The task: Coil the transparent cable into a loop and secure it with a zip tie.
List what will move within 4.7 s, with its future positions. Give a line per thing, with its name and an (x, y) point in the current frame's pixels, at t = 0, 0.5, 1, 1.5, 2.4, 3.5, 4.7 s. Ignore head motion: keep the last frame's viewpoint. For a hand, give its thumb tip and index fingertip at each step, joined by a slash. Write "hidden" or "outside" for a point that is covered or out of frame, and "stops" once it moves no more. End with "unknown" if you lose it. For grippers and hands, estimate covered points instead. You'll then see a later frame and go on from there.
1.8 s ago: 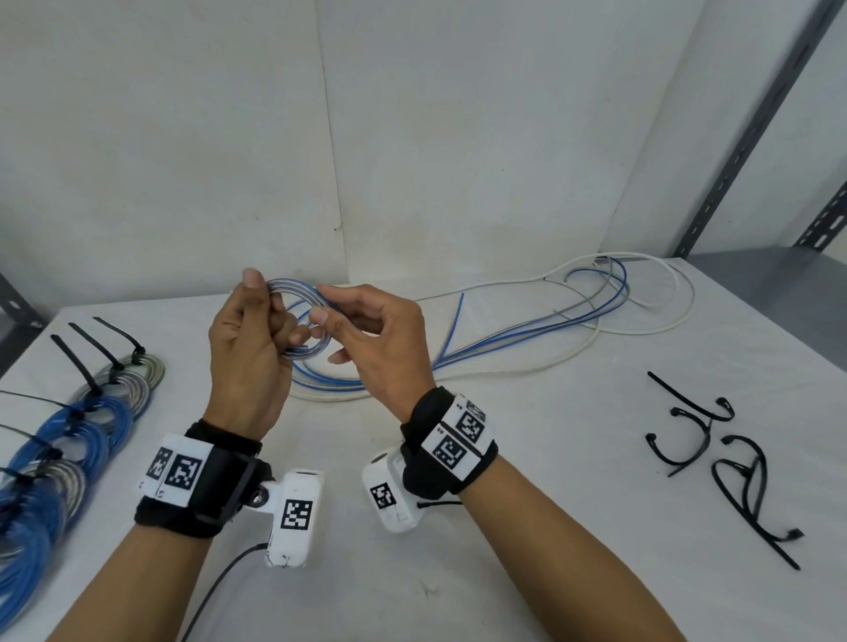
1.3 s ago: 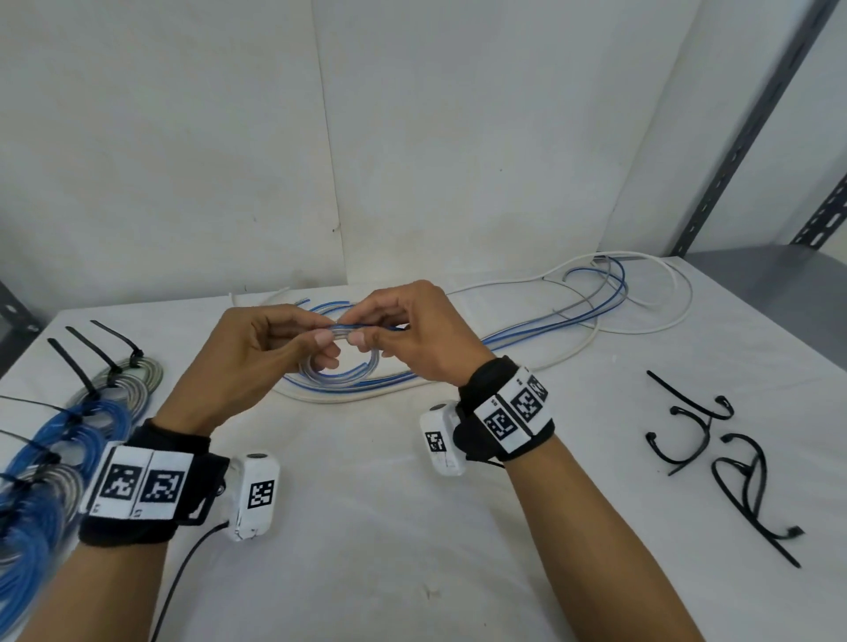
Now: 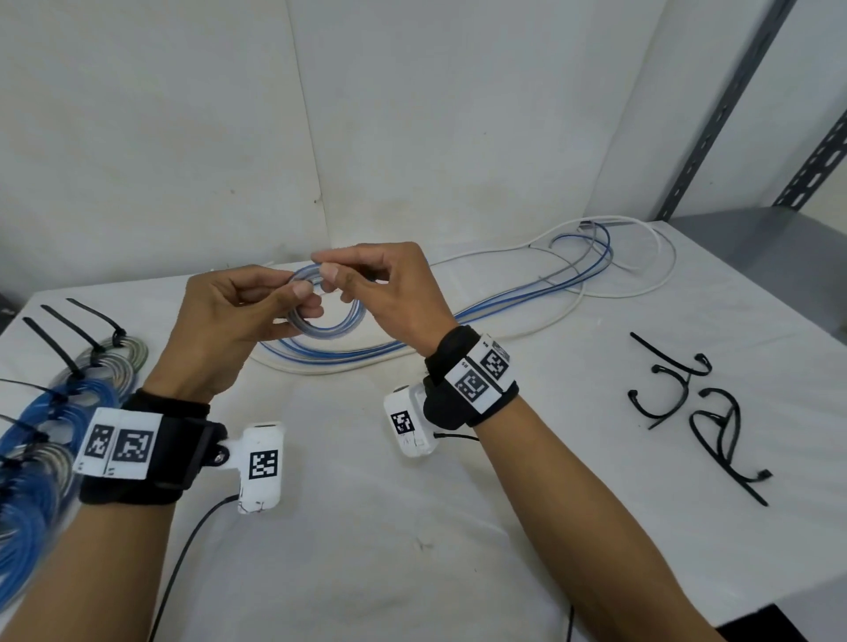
transparent cable: (326, 300) (327, 271) (329, 316) (321, 276) (309, 271) (299, 270) (312, 270)
left hand: (303, 283)/(310, 281) (295, 265)/(304, 265) (318, 304)/(318, 304) (298, 276)/(308, 278) (278, 269)/(289, 269) (279, 270)/(288, 269) (279, 262)/(284, 262)
right hand: (332, 269)/(327, 261) (354, 245)/(361, 250) (327, 289)/(337, 290) (341, 265)/(351, 262) (348, 258)/(347, 253) (344, 259)/(337, 245) (361, 245)/(357, 239)

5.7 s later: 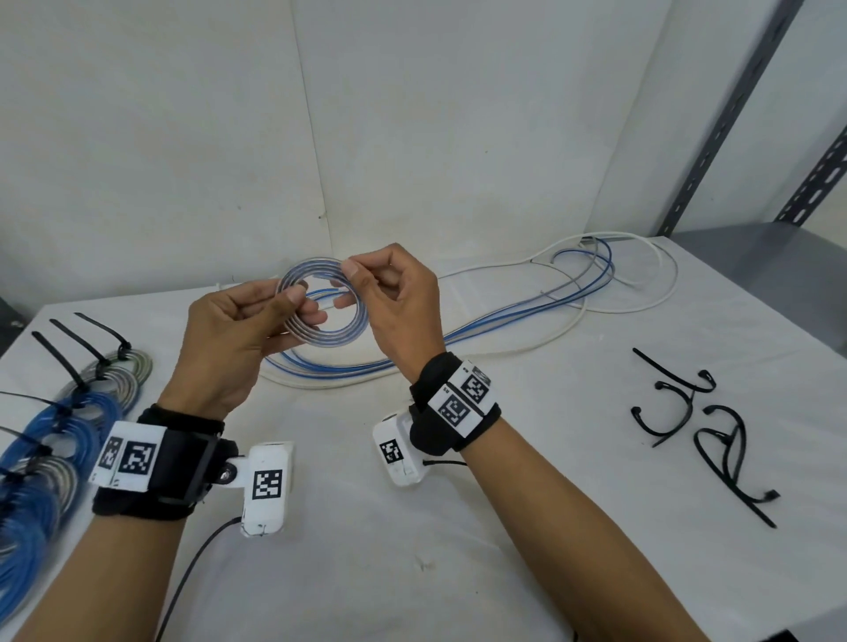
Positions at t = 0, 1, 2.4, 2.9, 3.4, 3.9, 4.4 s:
transparent cable: (323, 302) (380, 354) (366, 352) (328, 328) (327, 334) (315, 326) (301, 324)
black zip tie: (655, 434) (655, 434) (409, 302) (343, 293) (321, 288) (285, 273) (276, 286)
left hand: (292, 289)/(301, 288) (364, 309)/(365, 343) (347, 316)/(356, 344) (305, 301)/(320, 321) (299, 310)/(312, 319) (293, 286)/(312, 294) (273, 285)/(294, 287)
right hand: (353, 265)/(353, 269) (393, 322)/(386, 313) (404, 287)/(405, 293) (341, 295)/(343, 303) (322, 315)/(323, 308) (315, 309)/(318, 308) (314, 309)/(313, 307)

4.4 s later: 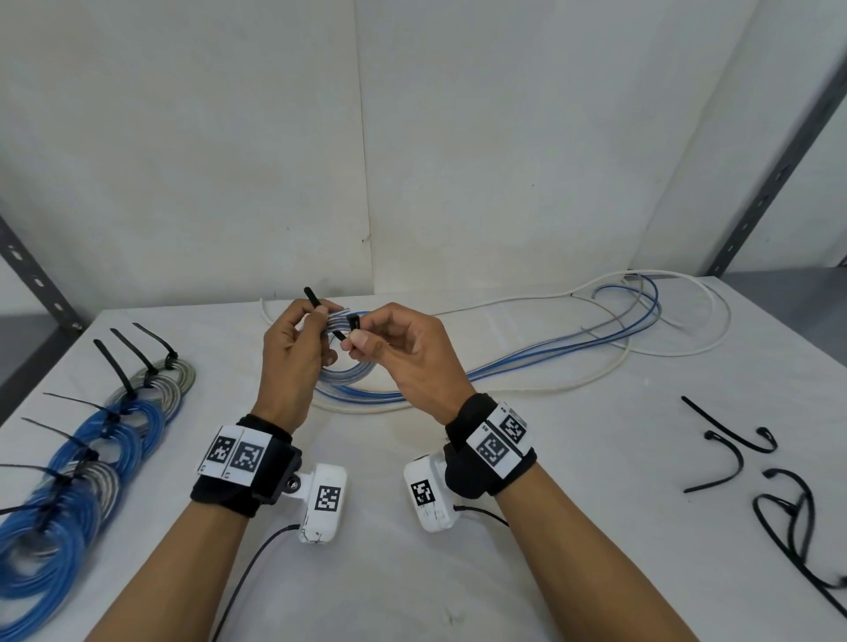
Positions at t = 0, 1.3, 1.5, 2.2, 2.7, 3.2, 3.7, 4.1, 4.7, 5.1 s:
transparent cable: (344, 351) (355, 334) (374, 342) (411, 384) (419, 398) (425, 406) (423, 396) (422, 391) (392, 396) (331, 393)
black zip tie: (324, 312) (372, 304) (385, 323) (406, 359) (417, 356) (426, 351) (426, 326) (429, 315) (415, 321) (347, 315)
left hand: (319, 309)/(339, 313) (363, 319)/(372, 320) (374, 322)/(388, 335) (397, 335)/(403, 352) (406, 350)/(421, 358) (423, 355)/(428, 376) (415, 345)/(419, 365) (424, 338)/(425, 361) (403, 342)/(406, 364) (324, 337)/(332, 361)
right hand: (359, 337)/(357, 335) (384, 312)/(381, 301) (392, 313)/(387, 304) (408, 322)/(412, 329) (420, 315)/(421, 327) (439, 303)/(437, 319) (420, 308)/(415, 327) (424, 302)/(416, 319) (415, 303)/(403, 320) (358, 328)/(357, 327)

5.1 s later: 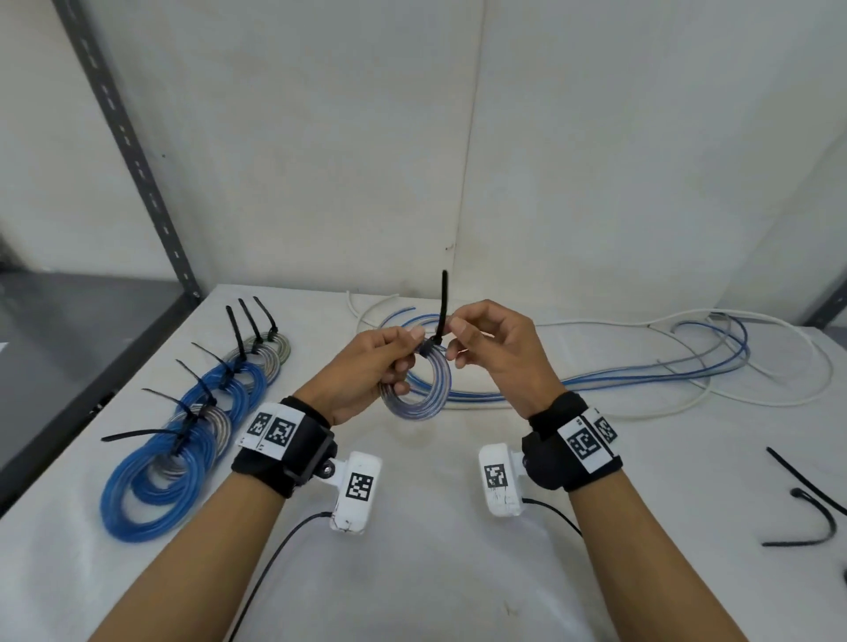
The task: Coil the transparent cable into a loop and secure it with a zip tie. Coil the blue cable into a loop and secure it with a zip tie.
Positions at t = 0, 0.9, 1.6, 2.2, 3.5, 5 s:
transparent cable: (417, 381) (115, 514) (140, 509) stops
black zip tie: (442, 312) (157, 455) (179, 463) (196, 469) stops
blue cable: (615, 379) (615, 379) (615, 379) (597, 379) (498, 408) (491, 523)
left hand: (420, 330)/(423, 352) (118, 466)/(117, 452) (358, 387)/(359, 374) (434, 349)/(415, 372) (376, 113)/(410, 127) (401, 339)/(417, 291)
right hand: (452, 326)/(451, 325) (155, 491)/(173, 472) (400, 374)/(410, 367) (451, 358)/(457, 356) (581, 238)/(571, 241) (439, 377)/(424, 381)

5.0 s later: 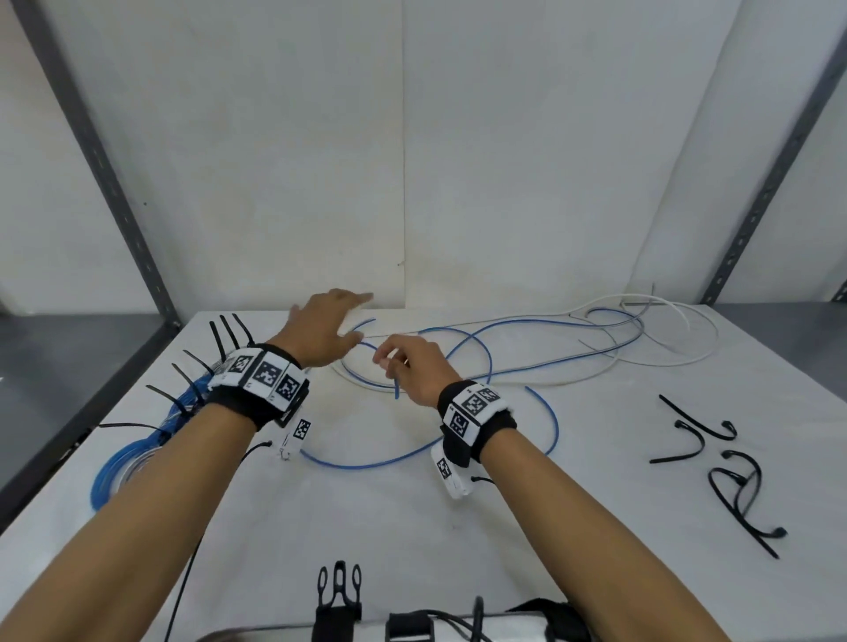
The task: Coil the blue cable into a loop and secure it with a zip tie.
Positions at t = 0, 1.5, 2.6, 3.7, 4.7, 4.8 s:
blue cable: (423, 443) (530, 425) (530, 413) (524, 409) (521, 407) (513, 402)
left hand: (357, 333)/(368, 295) (372, 332)/(379, 345) (393, 372)/(398, 350) (384, 362)/(386, 353) (358, 362)/(360, 359) (346, 337)/(347, 335)
right hand: (390, 359)/(378, 363) (412, 322)/(401, 322) (387, 356)/(388, 354) (391, 349)/(394, 355) (377, 353)/(376, 352) (386, 338)/(385, 337)

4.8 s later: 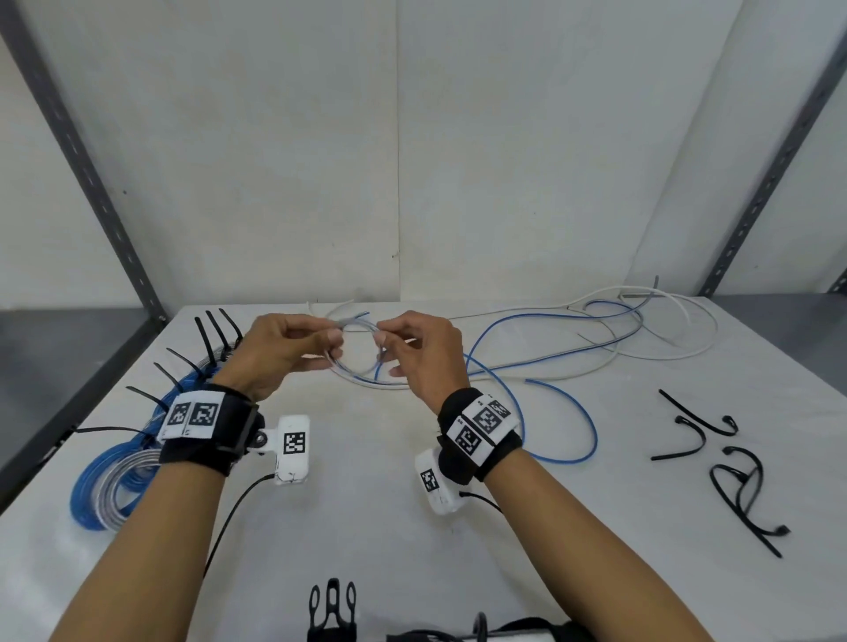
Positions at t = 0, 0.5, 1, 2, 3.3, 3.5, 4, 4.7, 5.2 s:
blue cable: (513, 401) (491, 374) (393, 360) (406, 331) (392, 332) (392, 332) (395, 384) (384, 352) (387, 337)
left hand: (338, 334)/(340, 331) (372, 343)/(377, 344) (374, 321)/(378, 313) (378, 322)/(384, 323) (367, 322)/(374, 324) (371, 331)/(377, 336) (396, 376)/(394, 373) (375, 327)/(378, 325) (373, 321)/(378, 321)
right hand: (381, 334)/(380, 333) (386, 338)/(379, 336) (407, 319)/(397, 313) (394, 301)/(429, 315) (400, 330)/(416, 314) (407, 319)/(418, 319) (398, 368)/(411, 365) (403, 311)/(396, 319) (400, 314)/(406, 310)

